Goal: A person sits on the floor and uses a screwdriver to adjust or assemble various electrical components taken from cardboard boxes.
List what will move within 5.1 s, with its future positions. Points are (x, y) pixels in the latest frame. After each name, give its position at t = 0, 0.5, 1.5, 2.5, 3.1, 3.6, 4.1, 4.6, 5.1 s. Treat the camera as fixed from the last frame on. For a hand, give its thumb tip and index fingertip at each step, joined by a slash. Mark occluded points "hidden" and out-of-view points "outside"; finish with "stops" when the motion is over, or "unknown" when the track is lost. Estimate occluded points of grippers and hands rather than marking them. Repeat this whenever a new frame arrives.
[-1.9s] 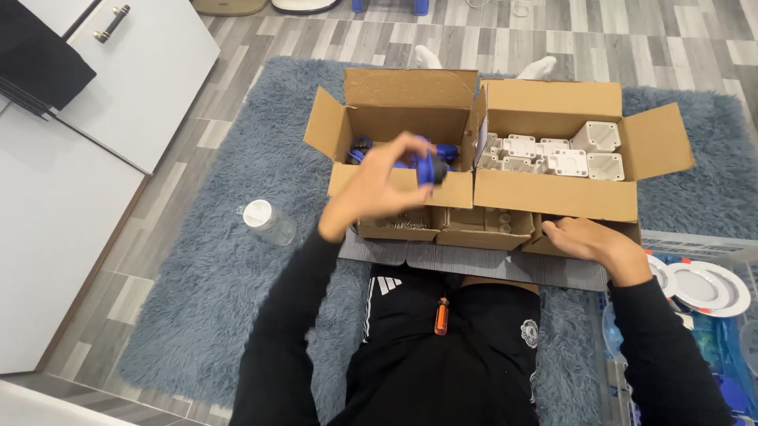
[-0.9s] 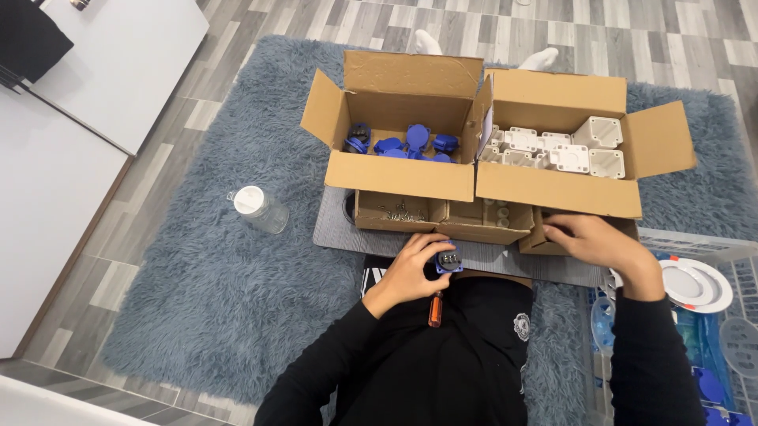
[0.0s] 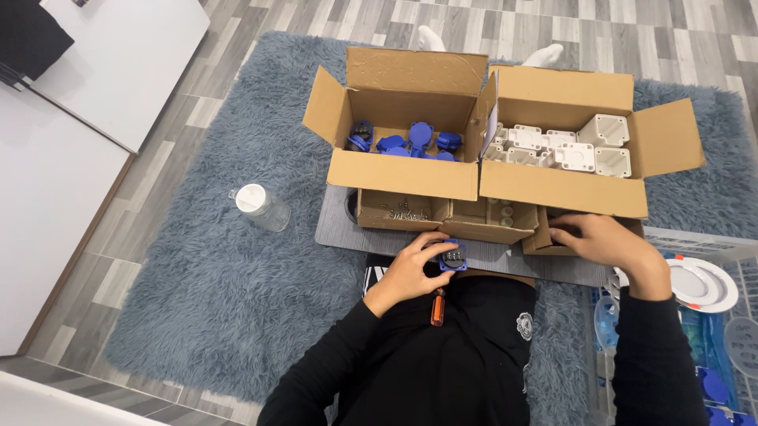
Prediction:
black rubber gasket: hidden hidden (526, 261) (462, 282) (457, 257) stops
left hand: (449, 274)/(455, 246) (448, 275)/(456, 246) (456, 274)/(458, 242) (452, 277)/(453, 276) (446, 262)/(452, 264) (448, 264)/(452, 266) (450, 267)/(451, 268) (451, 276)/(447, 275) (456, 276)/(443, 255)
right hand: (560, 236)/(558, 229) (558, 242)/(553, 238) (537, 259)/(537, 253) (468, 283)/(471, 280) (469, 266)/(468, 265) (470, 266)/(470, 265) (469, 269)/(468, 270) stops

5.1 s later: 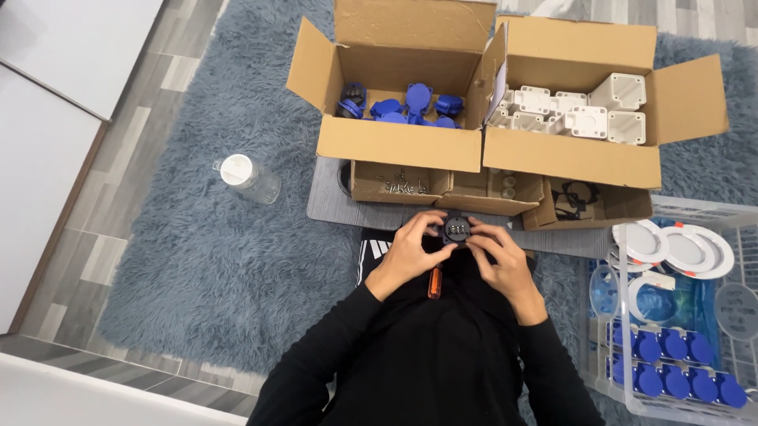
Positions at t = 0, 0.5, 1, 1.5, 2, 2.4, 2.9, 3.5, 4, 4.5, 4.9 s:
blue socket with black terminal core: (456, 230) (458, 234) (466, 247) (462, 247) (457, 248) (454, 246) (433, 234) (453, 271) (458, 278) (437, 272) (425, 256)
black rubber gasket: (456, 228) (458, 232) (466, 244) (461, 246) hidden hidden hidden hidden hidden hidden hidden
white plastic socket housing: (586, 122) (586, 122) (586, 122) (586, 122) (586, 122) (586, 114) (607, 119) (455, 274) (463, 277) (441, 259) (434, 244)
left hand: (453, 244)/(441, 223) (454, 249)/(449, 223) (463, 264)/(462, 230) (449, 243)/(457, 213) (451, 262)/(456, 225) (452, 264)/(452, 224) (435, 254)/(435, 213) (458, 298)/(465, 256) (458, 303)/(471, 263) (447, 277)/(454, 232) (440, 259)/(437, 227)
right hand: (470, 240)/(468, 240) (474, 240)/(474, 229) (480, 241)/(480, 235) (478, 241)/(475, 236) (569, 148)/(573, 134) (577, 136)/(580, 115) (600, 138)/(648, 85) (454, 295)/(460, 252) (459, 297)/(465, 254) (449, 291)/(449, 252) (485, 211)/(490, 189)

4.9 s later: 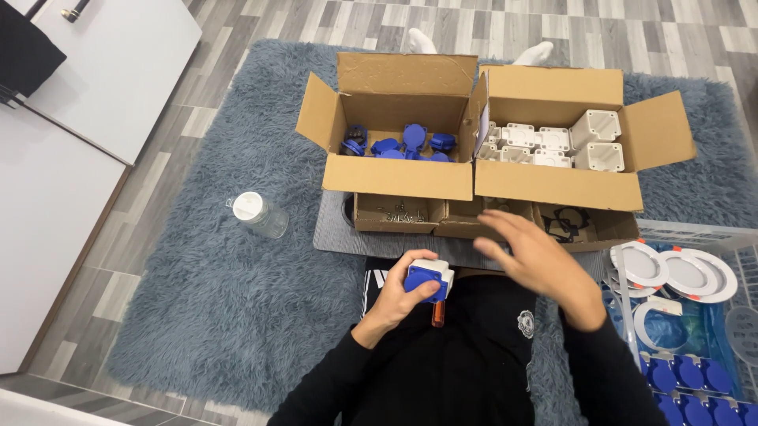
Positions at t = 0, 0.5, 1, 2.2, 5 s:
blue socket with black terminal core: (425, 283) (433, 274) (433, 272) (423, 272) (438, 268)
left hand: (440, 286)/(436, 256) (446, 274)/(440, 253) (447, 272)/(439, 252) (437, 268)/(434, 246) (455, 291)/(437, 251)
right hand: (477, 237)/(483, 218) (453, 219)/(459, 229) (454, 215)/(448, 219) (456, 279)/(453, 266) unknown

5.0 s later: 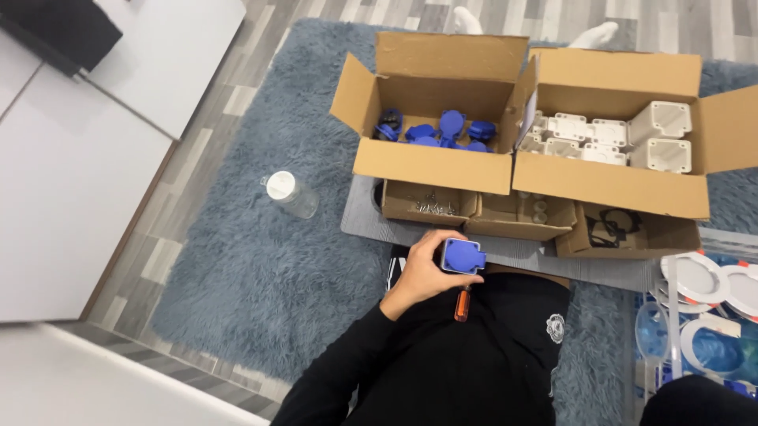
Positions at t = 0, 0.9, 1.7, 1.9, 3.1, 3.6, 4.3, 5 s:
blue socket with black terminal core: (463, 256) (471, 247) (477, 245) (477, 246) (480, 246) (479, 244) (484, 240) (484, 240)
white plastic socket housing: (459, 258) (467, 250) (473, 248) (473, 251) (475, 251) (474, 248) (480, 247) (480, 247)
orange-handled screwdriver: (462, 304) (462, 304) hidden hidden (537, 227) (493, 215) (584, 254) (610, 254)
left hand: (479, 281)/(463, 238) (484, 271)/(465, 229) (484, 269)/(466, 227) (483, 267)/(469, 227) (484, 267)/(470, 228) (479, 272)/(460, 228) (439, 219)/(440, 196) (435, 223)/(435, 212)

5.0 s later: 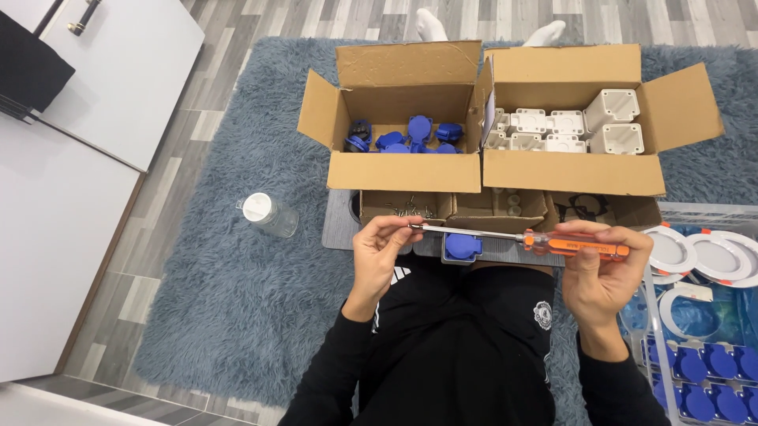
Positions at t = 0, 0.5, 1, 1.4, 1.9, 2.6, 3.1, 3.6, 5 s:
orange-handled screwdriver: (576, 246) (575, 226) (584, 198) (531, 190) (511, 190) (501, 192) (490, 190) (496, 189) (496, 201)
small metal screw: (416, 226) (422, 240) (483, 232) (475, 229) hidden hidden hidden hidden hidden
left hand: (410, 232)/(409, 222) (416, 246)/(414, 243) (473, 271)/(462, 243) (470, 264)/(459, 243) stops
right hand: (585, 249)/(607, 238) (569, 234)/(596, 208) (563, 207)/(614, 163) (520, 208)/(537, 155) (484, 195)/(506, 150) (495, 216)/(485, 159) (472, 201)/(474, 150) (471, 192)/(480, 152) (504, 221)/(478, 165)

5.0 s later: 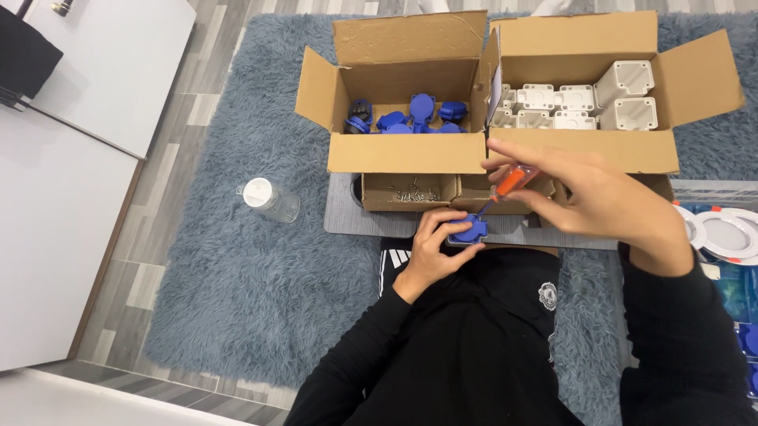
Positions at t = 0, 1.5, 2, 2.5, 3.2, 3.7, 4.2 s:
orange-handled screwdriver: (513, 180) (503, 180) (512, 184) (502, 190) (533, 203) (565, 203) (572, 201)
left hand: (480, 245)/(470, 225) (478, 243)/(468, 223) (481, 241)/(468, 224) (482, 241)/(470, 224) (461, 229)/(449, 209) (417, 197)/(421, 181) (415, 193)/(421, 182)
right hand: (521, 200)/(494, 141) (499, 201)/(485, 150) (491, 196)/(497, 149) (488, 196)/(519, 171) (525, 204)/(560, 189) (552, 211)/(595, 198) (560, 209)/(603, 197)

